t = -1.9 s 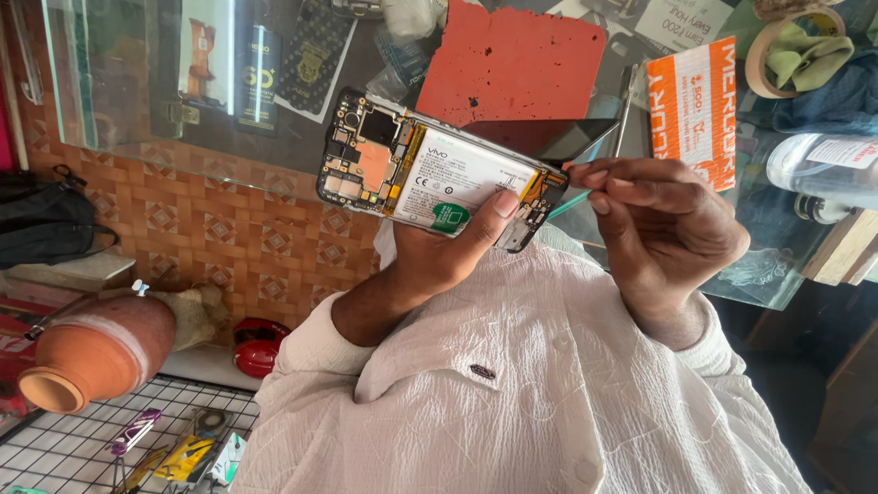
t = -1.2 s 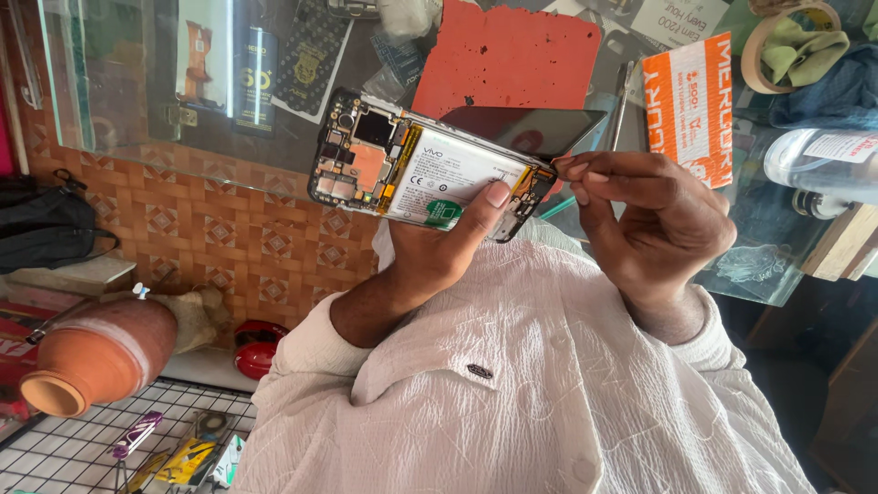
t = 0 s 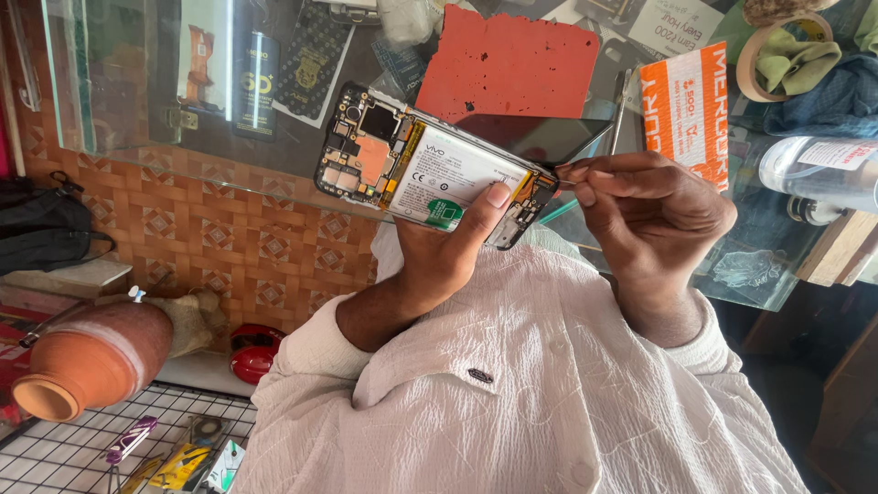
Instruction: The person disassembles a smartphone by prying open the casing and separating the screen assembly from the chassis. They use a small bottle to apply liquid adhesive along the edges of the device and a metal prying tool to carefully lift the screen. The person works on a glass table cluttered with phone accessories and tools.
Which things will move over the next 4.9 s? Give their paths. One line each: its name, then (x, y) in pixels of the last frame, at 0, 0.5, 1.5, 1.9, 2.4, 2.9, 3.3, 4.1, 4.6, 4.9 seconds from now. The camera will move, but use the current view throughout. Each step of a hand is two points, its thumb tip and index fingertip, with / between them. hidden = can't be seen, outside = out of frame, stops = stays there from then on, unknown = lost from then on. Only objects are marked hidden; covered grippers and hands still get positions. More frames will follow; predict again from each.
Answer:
opened smartphone chassis: (436, 167) (440, 170) (447, 167) (448, 176) (448, 176) (452, 168) (458, 165) (457, 177) (461, 170) (464, 168)
phone screen panel: (539, 137) (538, 133) (554, 139) (549, 135) (549, 135) (558, 136) (571, 139) (547, 135) (559, 137) (573, 142)
left hand: (497, 195)/(497, 177) (501, 195)/(501, 177) (505, 194)/(505, 175) (508, 201)/(508, 183) (511, 201)/(510, 181) (510, 196)/(510, 179) (510, 191)/(509, 171) (521, 206)/(522, 189) (521, 201)/(523, 186) (521, 199)/(519, 178)
right hand: (591, 186)/(603, 187) (584, 187)/(598, 192) (595, 184)/(610, 188) (602, 190)/(618, 197) (596, 187)/(610, 197) (584, 189)/(596, 211) (576, 205)/(589, 231) (605, 187)/(615, 202) (596, 195)/(604, 209) (588, 193)/(603, 213)

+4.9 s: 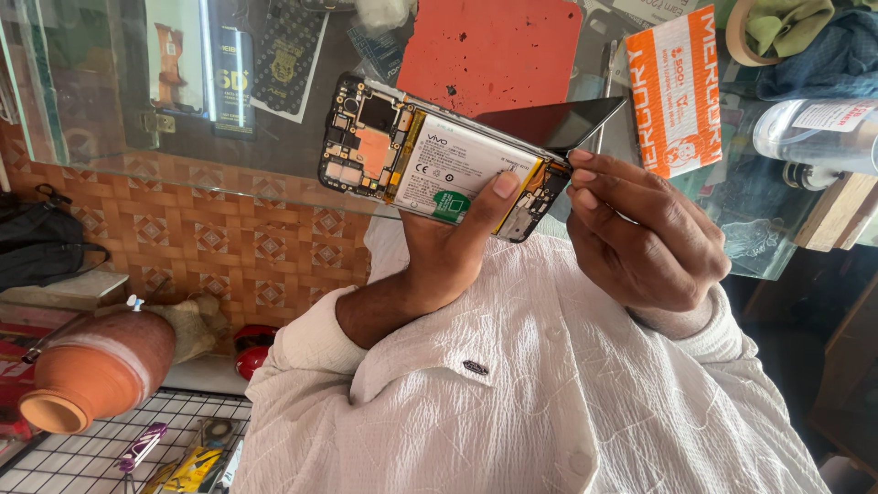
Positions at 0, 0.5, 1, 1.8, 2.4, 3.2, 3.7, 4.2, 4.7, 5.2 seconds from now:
opened smartphone chassis: (443, 158) (442, 164) (437, 169) (441, 145) (443, 131) (455, 135) (454, 118) (449, 118) (448, 117) (459, 134)
phone screen panel: (551, 123) (537, 126) (521, 127) (566, 129) (562, 133) (552, 154) (548, 100) (560, 108) (559, 126) (543, 156)
left hand: (503, 186)/(501, 164) (503, 190)/(505, 170) (498, 192)/(501, 175) (488, 163)/(484, 134) (491, 155)/(483, 117) (483, 150)/(482, 117) (449, 101)/(496, 112) (452, 112)/(482, 114) (456, 124)/(460, 100) (474, 161)/(486, 129)
right hand: (571, 176)/(587, 196) (589, 175)/(600, 194) (570, 176)/(582, 190) (595, 170)/(607, 178) (615, 133)/(624, 111) (561, 162)/(538, 137) (524, 130)/(545, 123) (537, 131)/(543, 120) (636, 140)/(638, 143) (742, 178)/(744, 182)

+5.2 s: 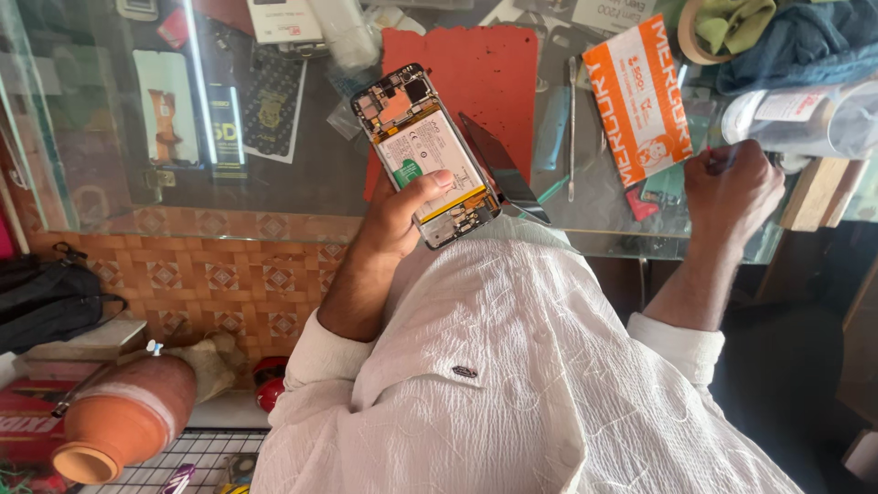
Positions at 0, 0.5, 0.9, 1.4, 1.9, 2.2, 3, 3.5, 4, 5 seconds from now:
opened smartphone chassis: (424, 156) (428, 157) (437, 163) (442, 166) (404, 145) (410, 142) (424, 143) (405, 174) (384, 126) (418, 142)
phone screen panel: (502, 167) (512, 167) (511, 176) (513, 172) (523, 132) (548, 124) (485, 35) (485, 34) (485, 34) outside
thin metal prying tool: (572, 129) (572, 129) (572, 129) (572, 129) (572, 129) (572, 129) (572, 129) (572, 129) (602, 136) hidden
orange and white Mercury box: (638, 100) (638, 100) (638, 100) (638, 100) (638, 100) (638, 100) (638, 100) (638, 100) (638, 100) (618, 102)
left hand: (440, 180)/(449, 149) (443, 184)/(456, 141) (450, 194)/(468, 146) (452, 195)/(469, 170) (442, 179)/(437, 141) (444, 175)/(435, 142) (434, 169)/(415, 125) (329, 132)/(448, 87) (418, 111)/(380, 79) (432, 126)/(440, 85)
right hand: (712, 162)/(714, 166) (762, 175)/(767, 176) (749, 183)/(737, 171) (514, 217)/(510, 205) (556, 176)/(562, 177) (637, 90)/(633, 96) (551, 50)/(554, 53) (557, 106)/(573, 92) (600, 136)/(609, 133) (541, 77)/(555, 44)

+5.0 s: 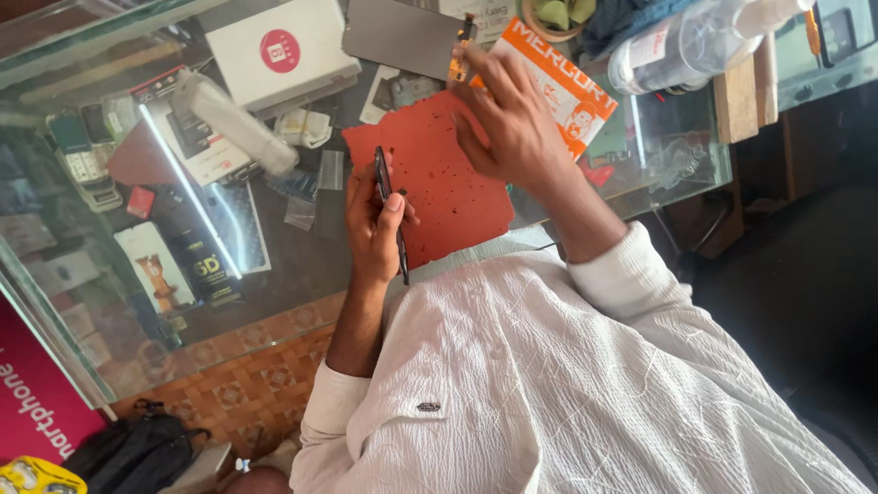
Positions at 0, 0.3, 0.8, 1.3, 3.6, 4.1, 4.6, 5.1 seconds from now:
opened smartphone chassis: (391, 213) (387, 201) (395, 198) (402, 203) (412, 193) stops
phone screen panel: (406, 37) (448, 45) stops
left hand: (395, 197)/(390, 160) (396, 184)/(361, 127) (395, 183)/(358, 131) (404, 192)/(364, 137) (409, 191)/(373, 128) stops
right hand: (463, 119)/(459, 91) (781, 120)/(742, 128) (768, 56)/(819, 18) outside unknown

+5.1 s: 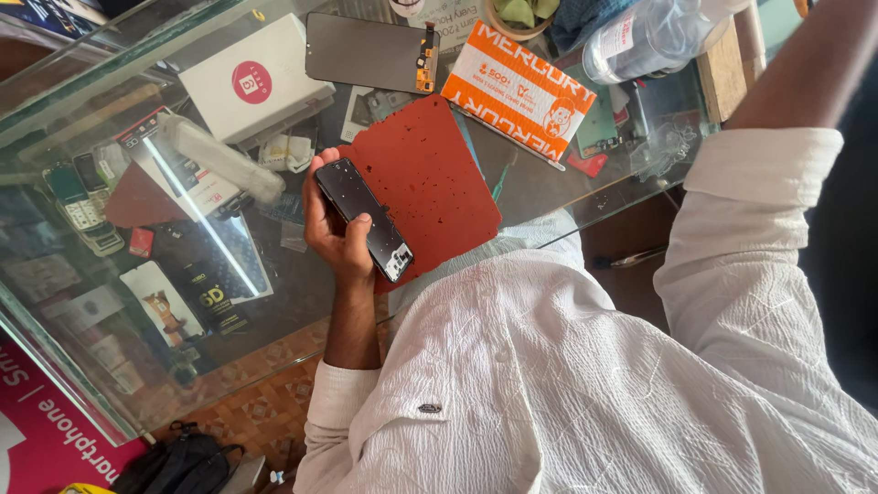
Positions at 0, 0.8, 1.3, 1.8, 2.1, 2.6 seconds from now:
small adhesive bottle with nozzle: hidden hidden hidden hidden (439, 157) (409, 178)
thin metal prying tool: hidden hidden (448, 124) (458, 152) hidden hidden
right hand: (716, 5)/outside (721, 33)/outside (436, 121)/(438, 91) outside (439, 173)/(436, 135) (412, 193)/(398, 155)

